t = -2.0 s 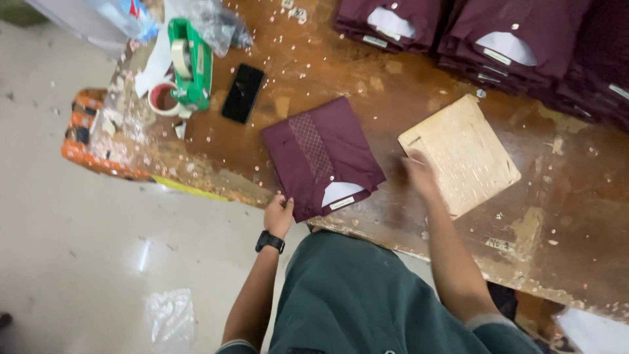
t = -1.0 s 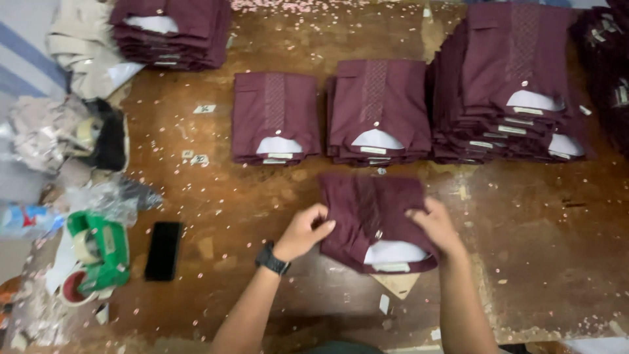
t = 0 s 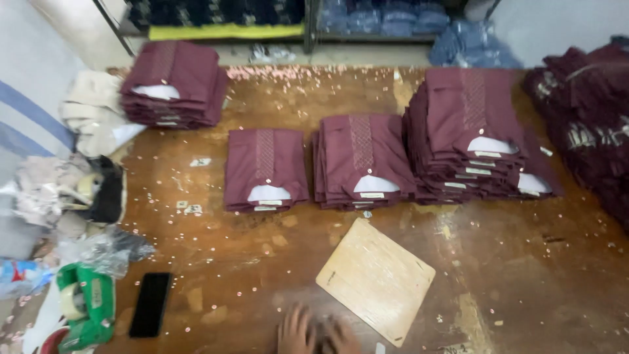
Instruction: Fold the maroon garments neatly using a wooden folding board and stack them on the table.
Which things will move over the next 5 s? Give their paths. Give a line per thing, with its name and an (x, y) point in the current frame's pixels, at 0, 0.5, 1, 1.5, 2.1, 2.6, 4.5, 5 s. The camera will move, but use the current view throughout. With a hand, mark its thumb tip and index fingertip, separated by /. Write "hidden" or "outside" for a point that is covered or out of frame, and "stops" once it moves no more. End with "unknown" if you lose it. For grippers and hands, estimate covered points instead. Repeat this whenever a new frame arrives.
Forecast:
left hand: (314, 330)/(308, 308) outside unknown
right hand: (325, 339)/(324, 321) outside/(311, 352) unknown

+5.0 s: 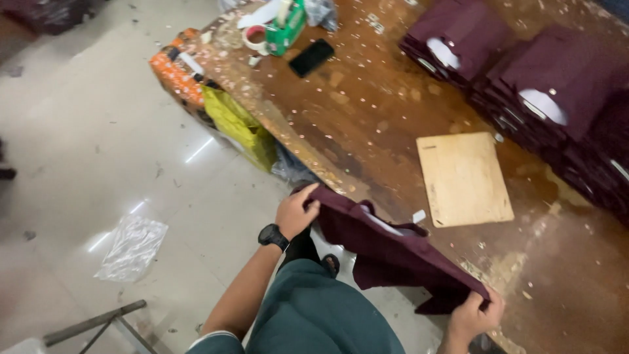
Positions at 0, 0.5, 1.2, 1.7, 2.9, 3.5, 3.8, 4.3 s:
maroon short-sleeved shirt: (393, 251) (495, 292) (388, 136) (397, 154) (404, 148) (417, 163) (421, 168) (420, 157)
left hand: (315, 204)/(318, 188) (386, 223)/(372, 228) (283, 138)/(275, 125) (361, 96)/(362, 87) (312, 95)/(303, 91) (348, 126)/(346, 110) (354, 132)/(353, 118) (420, 184)/(406, 177)
right hand: (481, 292)/(481, 289) outside (397, 142)/(404, 129) (454, 162)/(469, 158) (433, 190)/(449, 186) (438, 219)/(449, 209) (488, 263)/(511, 276) (411, 196)/(419, 182)

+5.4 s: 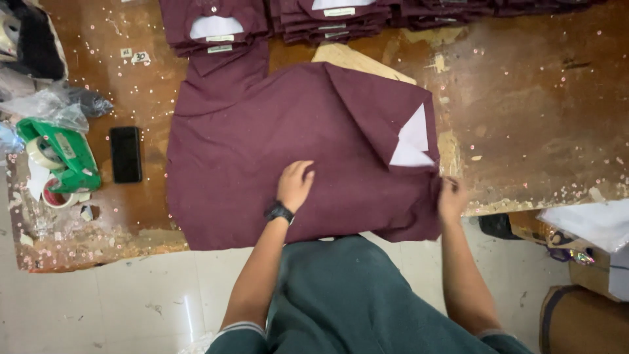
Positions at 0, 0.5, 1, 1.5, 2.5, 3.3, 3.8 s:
maroon short-sleeved shirt: (300, 152) (303, 151) (296, 137) (302, 143) (305, 148) stops
left hand: (313, 173)/(313, 163) (289, 172)/(285, 161) (286, 166)/(284, 154) (288, 168)/(285, 156) (249, 192)/(237, 183) (233, 192)/(220, 183) (309, 113)/(301, 96)
right hand: (442, 184)/(444, 177) (400, 126)/(413, 122) (412, 53)/(425, 38) (446, 155)/(463, 146) (430, 183)/(444, 184) (418, 166)/(423, 152) (438, 97)/(439, 98)

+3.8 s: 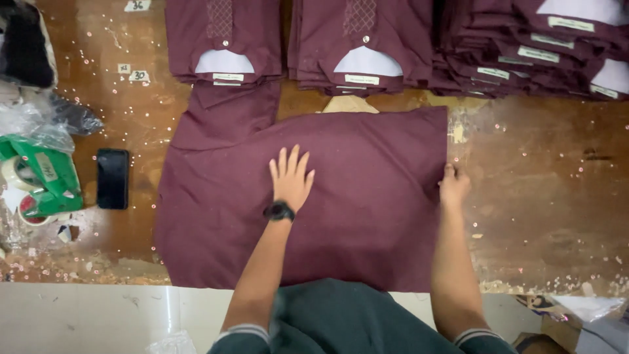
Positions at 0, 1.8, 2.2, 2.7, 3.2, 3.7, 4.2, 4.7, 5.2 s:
wooden folding board: (350, 105) (475, 205) (408, 234) (202, 244) (183, 240) (186, 235) (183, 235) (185, 233) (186, 228)
maroon short-sleeved shirt: (305, 197) (295, 212) (295, 212) (295, 212) (295, 212) (295, 212) (295, 212) (295, 212) (319, 210)
left hand: (312, 173)/(306, 154) (281, 229)/(277, 212) (195, 273)/(183, 263) (146, 271)/(146, 256) (139, 256)/(135, 241) (142, 249)/(135, 235) (140, 249)/(132, 238) (144, 249)/(132, 240) (187, 281)/(180, 269)
right hand: (449, 167)/(450, 167) (596, 215)/(590, 216) (374, 199)/(371, 201) (260, 215)/(269, 199) (241, 238)/(245, 224) (247, 264)/(246, 254) (297, 280)/(301, 269) (341, 304)/(348, 298) (358, 292)/(358, 289)

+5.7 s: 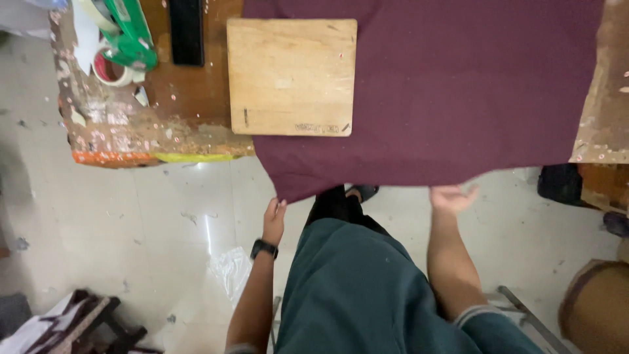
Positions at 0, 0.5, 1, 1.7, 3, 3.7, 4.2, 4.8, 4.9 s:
maroon short-sleeved shirt: (418, 88) (432, 59) (424, 42) (421, 48) (418, 48) (424, 40) (425, 24) (419, 12) (419, 17)
left hand: (285, 201)/(288, 196) (265, 61)/(257, 51) (353, 115)/(361, 93) (359, 110)/(363, 86) (365, 106)/(368, 83) (364, 103)/(367, 81) (364, 93)/(366, 72) outside outside
right hand: (473, 185)/(463, 176) (616, 124)/(615, 123) (416, 134)/(430, 115) (543, 82)/(556, 61) (558, 131)/(549, 143) (580, 120)/(608, 118) (510, 81)/(524, 63) outside outside

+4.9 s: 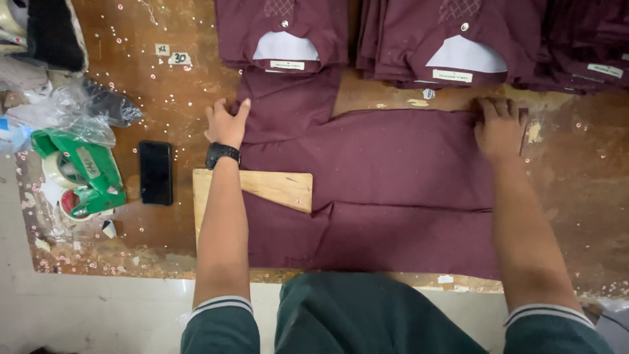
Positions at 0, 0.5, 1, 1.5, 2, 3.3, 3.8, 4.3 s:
maroon short-sleeved shirt: (366, 187) (364, 225) (360, 230) (365, 233) (361, 246) (361, 232) stops
left hand: (247, 101)/(226, 101) (238, 233)/(234, 225) (235, 242)/(231, 232) (231, 229)/(233, 224) (231, 258)/(233, 249) (325, 264)/(325, 242) (434, 267)/(445, 252) (481, 268)/(489, 258)
right hand: (480, 124)/(482, 100) (500, 225)/(502, 217) (476, 255)/(485, 240) (315, 209)/(316, 197) (314, 253)/(316, 237) (414, 242)/(425, 227) (536, 252)/(546, 245) (523, 251)/(533, 240)

